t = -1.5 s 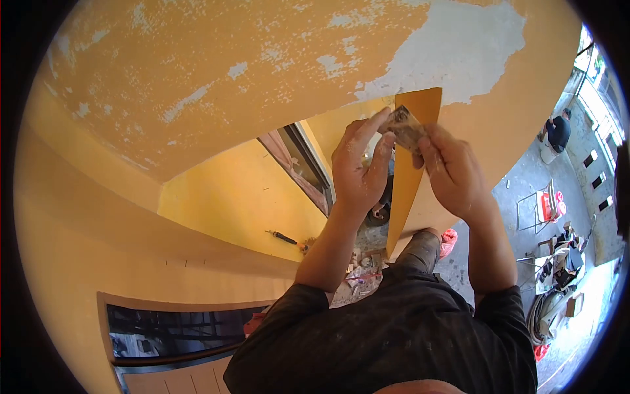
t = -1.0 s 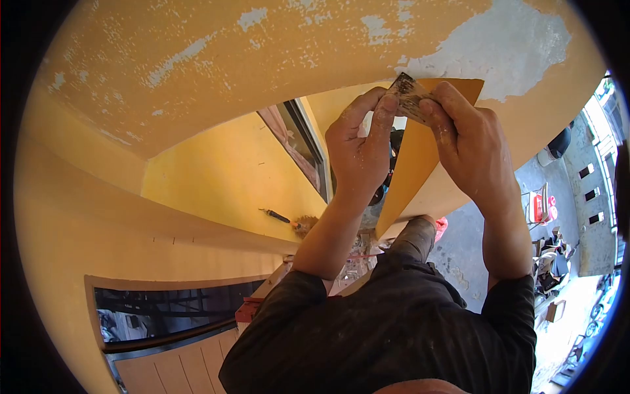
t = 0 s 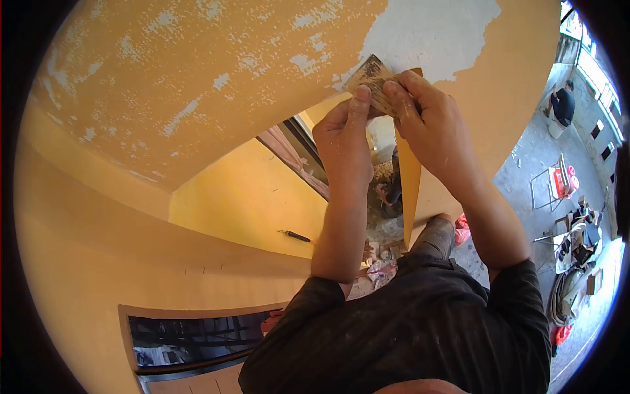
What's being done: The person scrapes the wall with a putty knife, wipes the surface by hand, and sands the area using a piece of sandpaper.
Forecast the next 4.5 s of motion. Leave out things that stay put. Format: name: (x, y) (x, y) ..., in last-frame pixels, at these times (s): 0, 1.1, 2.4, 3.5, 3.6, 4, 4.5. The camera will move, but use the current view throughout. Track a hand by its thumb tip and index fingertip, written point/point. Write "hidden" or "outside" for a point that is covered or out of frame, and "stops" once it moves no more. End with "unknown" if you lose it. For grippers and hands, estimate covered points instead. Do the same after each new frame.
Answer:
metal putty knife with wooden handle: (383, 91) (363, 81) (367, 97) (453, 131) (425, 141) (384, 130) (376, 109)
left hand: (360, 89)/(378, 94) (343, 78)/(356, 78) (355, 103)/(370, 106) (378, 114)/(392, 120) (396, 122)/(406, 125) (344, 114)/(359, 118) (359, 98)/(371, 113)
right hand: (392, 90)/(395, 95) (373, 75)/(376, 82) (372, 98)/(372, 100) (448, 141)/(440, 117) (426, 150)/(416, 136) (404, 149)/(396, 120) (389, 143)/(380, 97)

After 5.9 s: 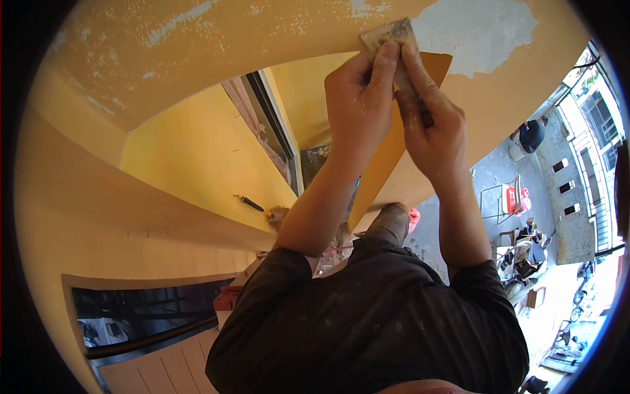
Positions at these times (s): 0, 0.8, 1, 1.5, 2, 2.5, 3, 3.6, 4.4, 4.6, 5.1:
metal putty knife with wooden handle: (400, 63) (450, 112) (443, 111) (454, 108) (420, 71) (405, 62) (411, 66) (411, 65) (405, 58) (408, 64) (404, 63)
left hand: (393, 46)/(396, 77) (229, 63)/(260, 82) (222, 66)/(254, 84) (359, 84)/(359, 88) (400, 66)/(395, 92) (384, 48)/(382, 83) (389, 56)/(392, 80) (394, 51)/(394, 83) (392, 41)/(398, 73) (392, 50)/(394, 83) (394, 46)/(400, 80)
right hand: (403, 95)/(406, 48) (439, 136)/(456, 99) (431, 135)/(448, 97) (440, 135)/(461, 96) (422, 105)/(428, 60) (409, 101)/(407, 53) (414, 99)/(414, 53) (417, 100)/(418, 52) (411, 94)/(415, 50) (410, 99)/(413, 56) (410, 94)/(414, 56)

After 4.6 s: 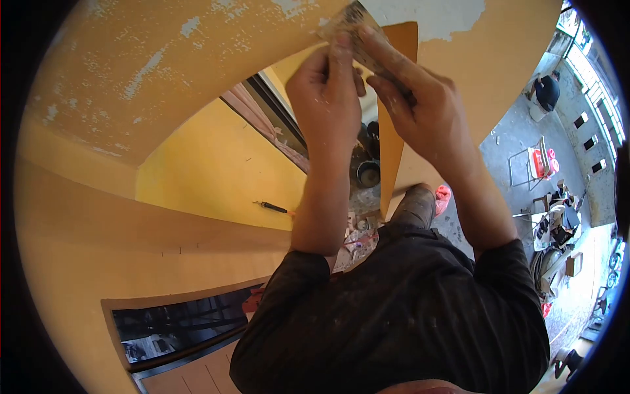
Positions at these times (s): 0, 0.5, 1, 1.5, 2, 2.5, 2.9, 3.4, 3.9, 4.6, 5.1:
metal putty knife with wooden handle: (363, 44) (360, 44) (359, 44) (358, 44) (356, 46) (357, 46) (356, 48) (356, 46) (354, 47) (346, 29) (386, 98)
left hand: (340, 35)/(357, 67) (340, 31)/(363, 63) (338, 31)/(358, 58) (337, 33)/(358, 60) (335, 29)/(358, 56) (339, 33)/(354, 48) (337, 31)/(352, 45) (336, 31)/(354, 49) (334, 32)/(352, 52) (322, 10)/(343, 33) (377, 128)/(361, 133)
right hand: (378, 80)/(364, 34) (378, 74)/(367, 34) (374, 73)/(364, 34) (371, 77)/(359, 41) (369, 75)/(360, 36) (366, 76)/(360, 36) (370, 76)/(360, 37) (366, 79)/(361, 37) (363, 75)/(357, 34) (358, 57)/(350, 16) (400, 119)/(401, 82)

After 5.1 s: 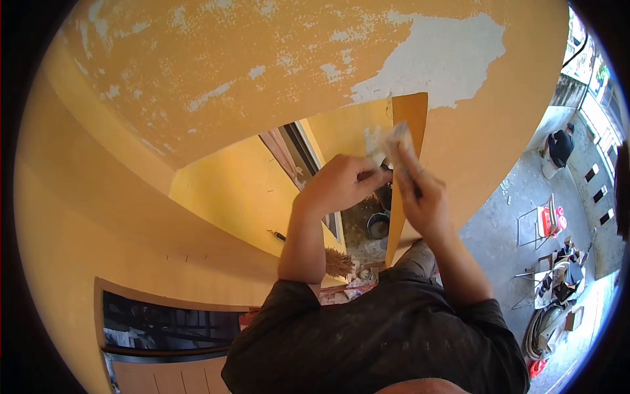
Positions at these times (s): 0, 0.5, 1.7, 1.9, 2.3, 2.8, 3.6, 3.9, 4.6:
metal putty knife with wooden handle: (396, 155) (378, 215) (405, 197) (423, 165) (390, 110) (384, 106) (385, 104) (387, 108) (386, 101)
left hand: (387, 179)/(373, 182) (385, 130)/(361, 81) (382, 150)/(375, 129) (372, 130)/(379, 135) (377, 102)/(388, 126) (372, 99)/(384, 130) (369, 96)/(386, 132) (372, 99)/(388, 132) (369, 91)/(386, 125)
right hand: (405, 172)/(409, 143) (374, 227)/(370, 204) (410, 220)/(407, 192) (422, 194)/(424, 153) (398, 142)/(397, 99) (395, 137)/(391, 94) (396, 136)/(390, 99) (397, 131)/(390, 97) (400, 125)/(391, 90)

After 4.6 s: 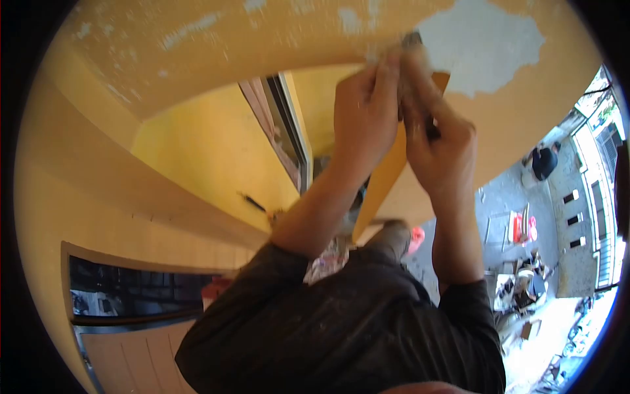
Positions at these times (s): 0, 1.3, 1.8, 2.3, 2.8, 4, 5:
metal putty knife with wooden handle: (408, 71) (409, 69) (410, 76) (397, 78) (405, 70) (412, 70) (420, 62)
left hand: (391, 54)/(400, 98) (399, 67)/(406, 107) (395, 61)/(405, 99) (382, 73)/(388, 99) (391, 63)/(400, 96) (398, 62)/(410, 98) (409, 55)/(409, 92)
right hand: (417, 101)/(417, 60) (420, 106)/(414, 68) (412, 95)/(407, 56) (399, 101)/(395, 60) (406, 96)/(403, 55) (416, 103)/(412, 66) (424, 92)/(424, 56)

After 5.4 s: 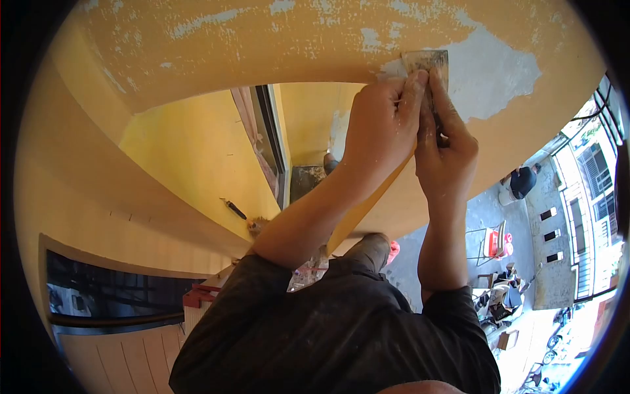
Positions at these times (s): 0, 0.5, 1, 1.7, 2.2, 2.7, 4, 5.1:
metal putty knife with wooden handle: (428, 87) (434, 83) (443, 85) (445, 87) (437, 84) (437, 84) (454, 80) (473, 92)
left hand: (423, 75)/(416, 111) (429, 74)/(418, 108) (437, 81)/(427, 115) (433, 76)/(432, 113) (428, 74)/(424, 111) (428, 74)/(425, 113) (449, 70)/(442, 109) (449, 99)/(487, 106)
right hand: (427, 108)/(431, 73) (432, 115)/(435, 81) (441, 111)/(447, 77) (441, 104)/(442, 69) (439, 107)/(438, 73) (437, 110)/(441, 74) (454, 102)/(457, 67) (474, 141)/(480, 95)

